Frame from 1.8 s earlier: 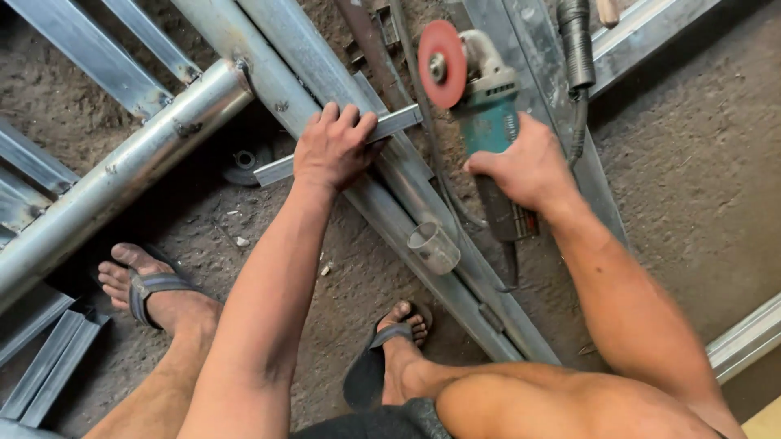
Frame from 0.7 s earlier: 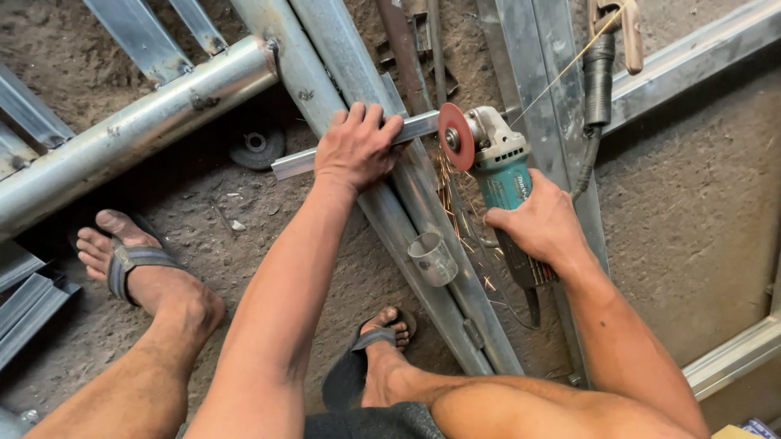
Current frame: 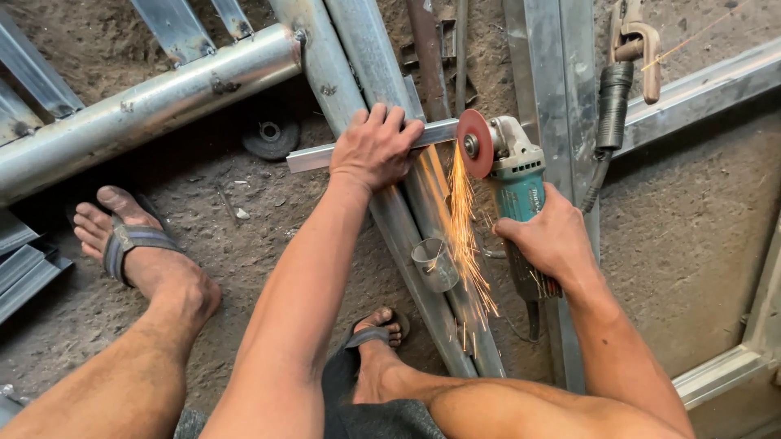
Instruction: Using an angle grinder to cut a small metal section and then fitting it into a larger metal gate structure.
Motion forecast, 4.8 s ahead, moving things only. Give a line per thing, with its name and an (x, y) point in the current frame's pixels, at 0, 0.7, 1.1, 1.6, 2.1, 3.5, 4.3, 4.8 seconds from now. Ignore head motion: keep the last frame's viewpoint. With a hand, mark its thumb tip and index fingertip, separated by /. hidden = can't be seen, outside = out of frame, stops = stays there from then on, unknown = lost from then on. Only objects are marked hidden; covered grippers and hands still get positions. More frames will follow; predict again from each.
teal angle grinder with red disc: (520, 193) (519, 194) (518, 192) (519, 184) (517, 192) (568, 187) (540, 208) (517, 199)
left hand: (419, 146)/(406, 131) (417, 150)/(409, 130) (422, 147)/(407, 132) (423, 146)/(407, 132) (422, 146)/(410, 132) (428, 144)/(406, 128) (407, 145)/(397, 125) (405, 136)/(403, 125)
right hand: (499, 226)/(524, 205) (496, 224)/(524, 204) (497, 223)/(530, 203) (498, 217)/(527, 198) (494, 226)/(521, 203) (536, 219)/(568, 205) (518, 233)/(546, 218) (494, 232)/(522, 212)

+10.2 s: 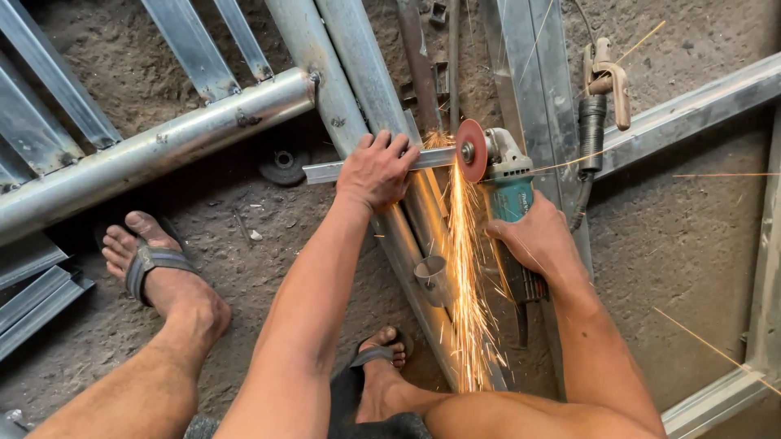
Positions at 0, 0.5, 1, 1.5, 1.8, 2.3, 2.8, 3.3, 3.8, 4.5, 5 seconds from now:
teal angle grinder with red disc: (512, 195) (511, 190) (513, 196) (510, 204) (529, 208) (522, 218) (509, 217) (510, 216) (509, 210) (512, 204) (511, 202)
left hand: (410, 172)/(408, 156) (410, 168)/(409, 155) (409, 169)/(407, 156) (413, 169)/(407, 158) (402, 163)/(406, 151) (418, 164)/(407, 154) (418, 164)/(407, 146) (418, 163)/(407, 154) (414, 156)/(406, 157) stops
right hand: (486, 227)/(515, 212) (484, 221)/(513, 207) (482, 227)/(515, 217) (491, 236)/(515, 224) (503, 239)/(533, 226) (500, 246)/(527, 232) (489, 246)/(513, 226) (490, 241)/(514, 225) (483, 241)/(507, 226) (492, 235)/(519, 216) (493, 232)/(516, 214)

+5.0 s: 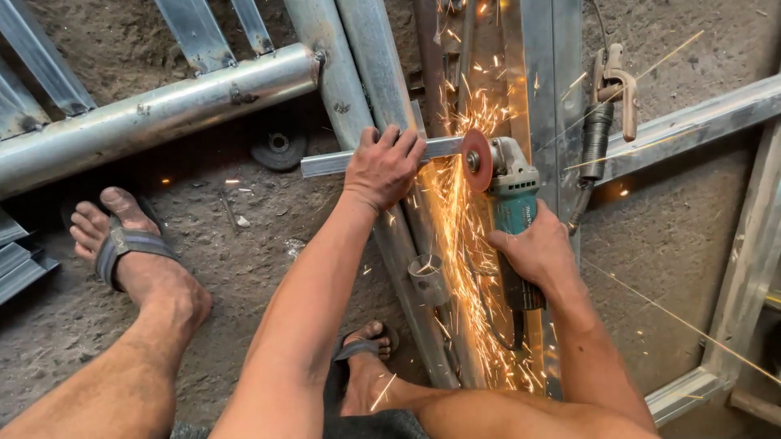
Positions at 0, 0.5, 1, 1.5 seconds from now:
right hand: (495, 237)/(519, 219) (496, 237)/(520, 220) (499, 234)/(521, 215) (487, 236)/(539, 200)

